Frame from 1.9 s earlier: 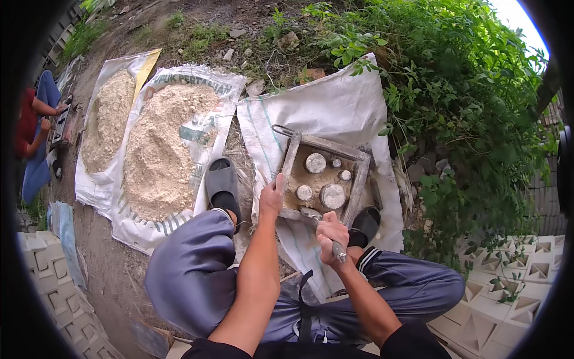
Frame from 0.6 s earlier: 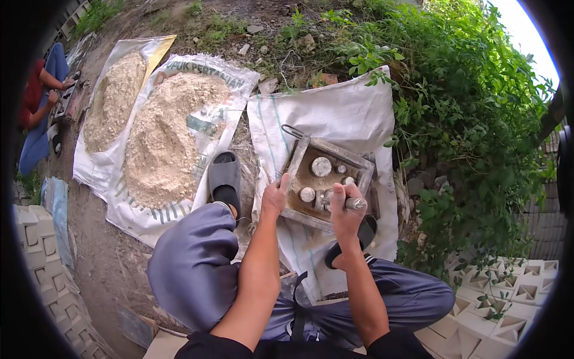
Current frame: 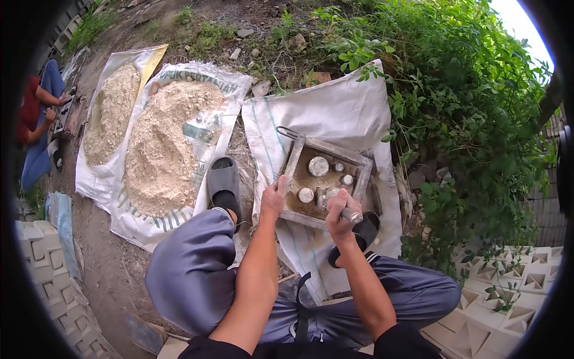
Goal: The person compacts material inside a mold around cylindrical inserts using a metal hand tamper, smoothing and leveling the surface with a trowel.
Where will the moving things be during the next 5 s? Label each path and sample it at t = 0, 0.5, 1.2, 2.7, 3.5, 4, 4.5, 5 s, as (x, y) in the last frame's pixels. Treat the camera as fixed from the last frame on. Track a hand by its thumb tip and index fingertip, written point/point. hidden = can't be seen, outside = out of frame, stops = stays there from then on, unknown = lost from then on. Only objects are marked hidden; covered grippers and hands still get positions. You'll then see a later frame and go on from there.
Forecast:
metal hand tamper: (338, 206) (351, 197) (340, 216) (405, 211) (462, 149) (447, 174) (435, 168) (439, 171)
left hand: (283, 177)/(281, 182) (283, 177)/(281, 183) (283, 177)/(280, 181) (284, 178)/(279, 181) (343, 213)/(352, 191) (341, 209)/(349, 199) (343, 214)/(354, 196) (349, 201)/(340, 185)
right hand: (347, 186)/(338, 201) (357, 180)/(345, 197) (333, 201)/(331, 216) (415, 181)/(409, 209) (464, 128)/(452, 149) (448, 134)/(448, 163) (429, 133)/(434, 161) (432, 143)/(430, 160)

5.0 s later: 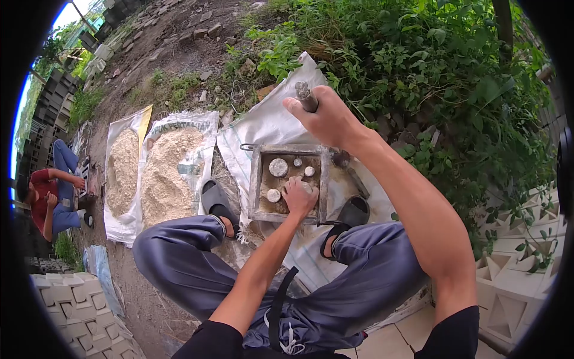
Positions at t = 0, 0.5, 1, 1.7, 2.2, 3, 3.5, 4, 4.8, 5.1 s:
metal hand tamper: (323, 127) (334, 124) (333, 129) (330, 136) (319, 140) (299, 144) (267, 188) (278, 194) (299, 184) (301, 183)
left hand: (316, 191)/(302, 179) (311, 182)/(301, 176) (314, 196)/(316, 185) (314, 197)/(315, 193) (290, 180)/(288, 181) (277, 171)/(270, 167) (274, 154)/(279, 161) (276, 173)/(280, 173) (274, 171)/(270, 164) (273, 169)/(269, 162)
right hand: (287, 106)/(309, 121) (305, 100)/(319, 117) (296, 103)/(323, 119) (297, 105)/(319, 123) (281, 119)/(302, 132) (257, 132)/(285, 143) (256, 214)/(251, 213) (280, 206)/(283, 202) (307, 204)/(311, 206) (309, 202)/(314, 204)

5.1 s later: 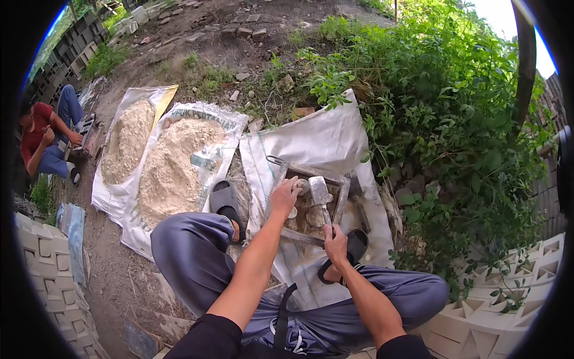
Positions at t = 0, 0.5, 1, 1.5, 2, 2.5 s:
metal hand tamper: (324, 206) (320, 201) (303, 222) (316, 206) (320, 202) (366, 208)
left hand: (300, 187)/(297, 180) (301, 164)/(303, 167) (290, 186)/(287, 186) (262, 195)/(262, 193) (266, 200)/(265, 196) (309, 201)/(306, 181)
right hand: (328, 225)/(329, 228) (330, 228)/(336, 220) (310, 240)/(314, 236) (323, 226)/(328, 224) (325, 220)/(330, 220) (360, 205)/(363, 216)

